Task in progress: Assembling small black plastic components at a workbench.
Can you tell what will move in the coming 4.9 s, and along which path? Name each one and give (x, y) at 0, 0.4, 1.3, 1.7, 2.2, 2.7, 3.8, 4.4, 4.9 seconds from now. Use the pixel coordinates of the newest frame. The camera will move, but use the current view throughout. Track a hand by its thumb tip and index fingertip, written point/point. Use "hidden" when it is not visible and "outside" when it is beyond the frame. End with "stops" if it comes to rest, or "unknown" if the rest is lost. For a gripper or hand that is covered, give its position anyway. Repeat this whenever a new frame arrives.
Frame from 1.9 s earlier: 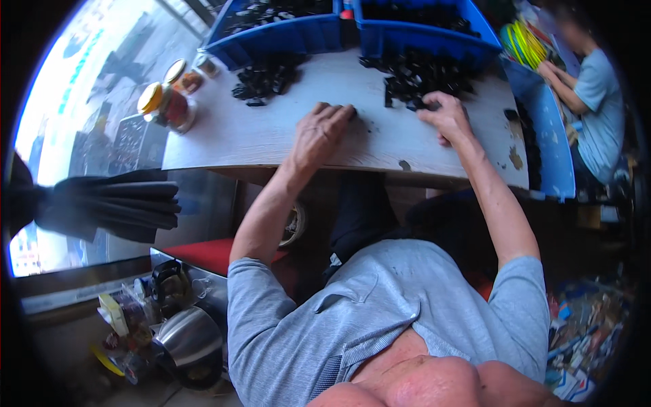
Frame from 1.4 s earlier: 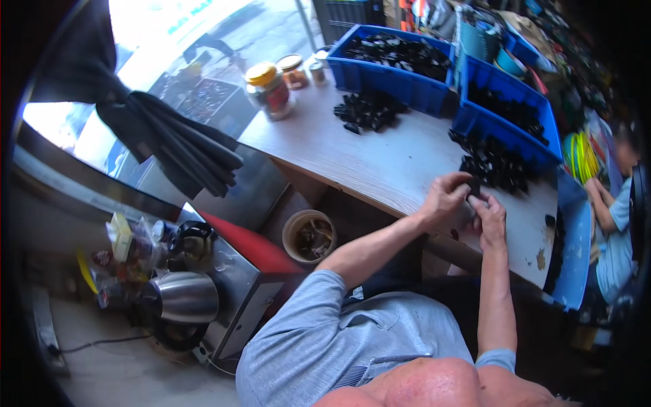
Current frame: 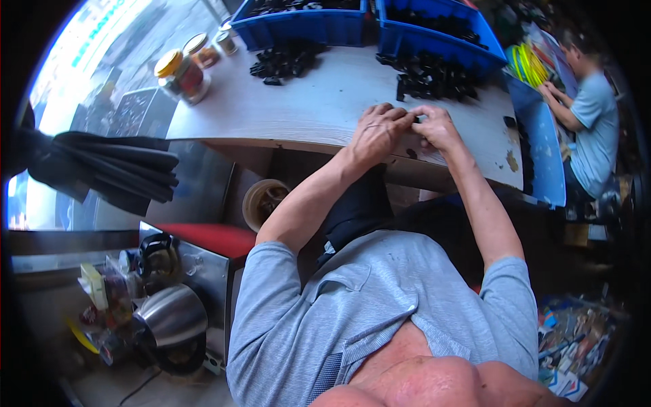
black plastic housing: (416, 119) (457, 115) hidden hidden hidden hidden hidden hidden hidden
small black plastic insert: hidden hidden (344, 93) (376, 102) (422, 113) hidden hidden hidden hidden
black plastic housing: hidden hidden (433, 99) (422, 113) (429, 116) (430, 116) (428, 115) (424, 112) (508, 130)
left hand: (400, 131)/(415, 114) (279, 83)/(281, 67) (337, 103)/(342, 89) (368, 110)/(372, 98) (412, 115)/(424, 105) (415, 115)/(427, 108) (410, 118)/(426, 109) (408, 94)/(396, 84) (392, 111)/(396, 103)
right hand: (411, 126)/(410, 118) (455, 123)/(458, 119) (421, 101)/(425, 93) (424, 120)/(427, 113) (431, 121)/(428, 111) (431, 124)/(428, 110) (426, 120)/(425, 109) (424, 119)/(429, 112) (507, 123)/(510, 126)

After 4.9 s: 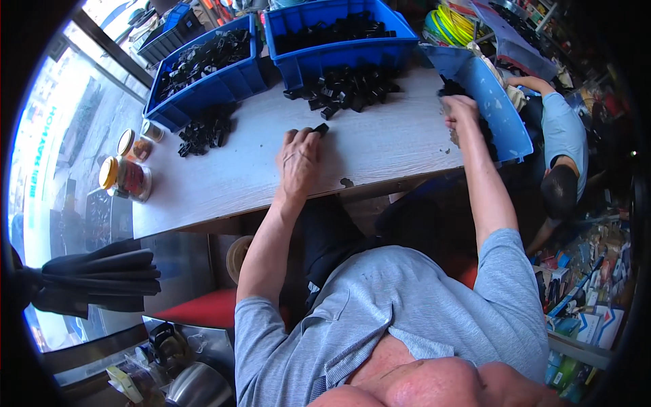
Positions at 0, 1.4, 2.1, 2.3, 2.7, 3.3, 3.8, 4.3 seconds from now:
black plastic housing: (320, 130) (329, 130) (327, 131) (326, 129) (328, 131) (331, 133) (332, 135) (397, 102)
left hand: (317, 142)/(318, 132) (234, 143)/(236, 130) (246, 153)/(251, 137) (250, 154)/(256, 139) (268, 150)/(270, 139) (320, 139)/(328, 126) (313, 143)/(312, 122) (249, 135)/(248, 121)
right hand: (441, 98)/(446, 98) (339, 135)/(342, 121) (330, 138)/(333, 126) (330, 135)/(334, 124) (330, 138)/(334, 127) (337, 140)/(333, 130) (337, 142)/(335, 132) (401, 106)/(405, 102)

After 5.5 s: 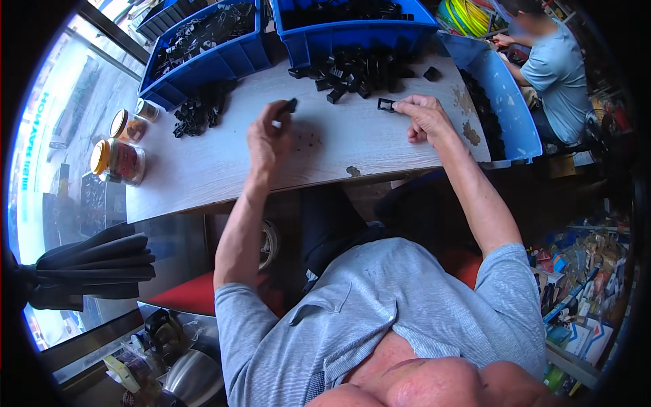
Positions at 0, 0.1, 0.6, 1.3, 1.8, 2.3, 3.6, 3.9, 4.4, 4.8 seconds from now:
small black plastic insert: (287, 108) (331, 112) hidden hidden hidden hidden hidden hidden hidden hidden
left hand: (285, 115)/(282, 102) (323, 122)/(322, 105) (374, 119)/(386, 105) (300, 98)/(300, 85) (366, 130)/(378, 110) (262, 95)/(258, 82) (260, 124)/(269, 109) (265, 129)/(271, 112) (271, 137)/(278, 111) (271, 135)/(278, 116)
right hand: (394, 101)/(398, 103) (391, 110)/(395, 108) (397, 122)/(391, 106) (392, 121)/(392, 109) (388, 124)/(387, 113) (389, 122)/(392, 112) (435, 84)/(442, 69) (428, 81)/(433, 68) (428, 80)/(436, 70) (406, 75)/(410, 68)

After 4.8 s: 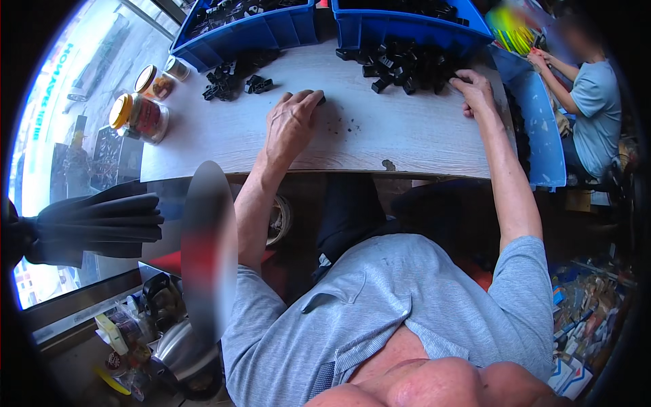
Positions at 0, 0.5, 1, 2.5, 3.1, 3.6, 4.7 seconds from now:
small black plastic insert: (320, 99) (327, 111) (403, 111) hidden hidden hidden hidden
black plastic housing: (457, 80) (453, 93) (429, 114) (424, 113) hidden hidden hidden
small black plastic insert: hidden hidden hidden (277, 85) (332, 92) (337, 93) hidden
black plastic housing: hidden hidden hidden hidden hidden (463, 66) (431, 119)
left hand: (308, 112)/(319, 93) (320, 121)/(325, 102) (393, 118)/(398, 104) (271, 101)/(273, 80) (324, 108)/(329, 88) (327, 105)/(333, 89) (415, 119)/(423, 110)
right hand: (452, 78)/(457, 72) (458, 93)/(462, 89) (434, 121)/(435, 112) (424, 122)/(429, 111) (486, 89)/(493, 87) (455, 71)/(461, 60) (435, 127)/(433, 117)

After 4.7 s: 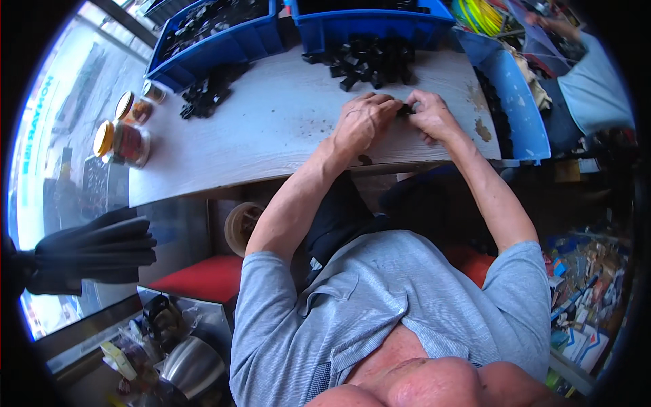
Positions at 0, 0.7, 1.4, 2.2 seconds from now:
black plastic housing: (405, 110) (410, 109) (442, 80) hidden
left hand: (389, 113)/(396, 103) (389, 123)/(401, 106) (229, 101)/(227, 88) (284, 109)/(284, 102)
right hand: (410, 117)/(408, 108) (406, 118)/(405, 107) (437, 87)/(441, 89) (409, 80)/(415, 77)

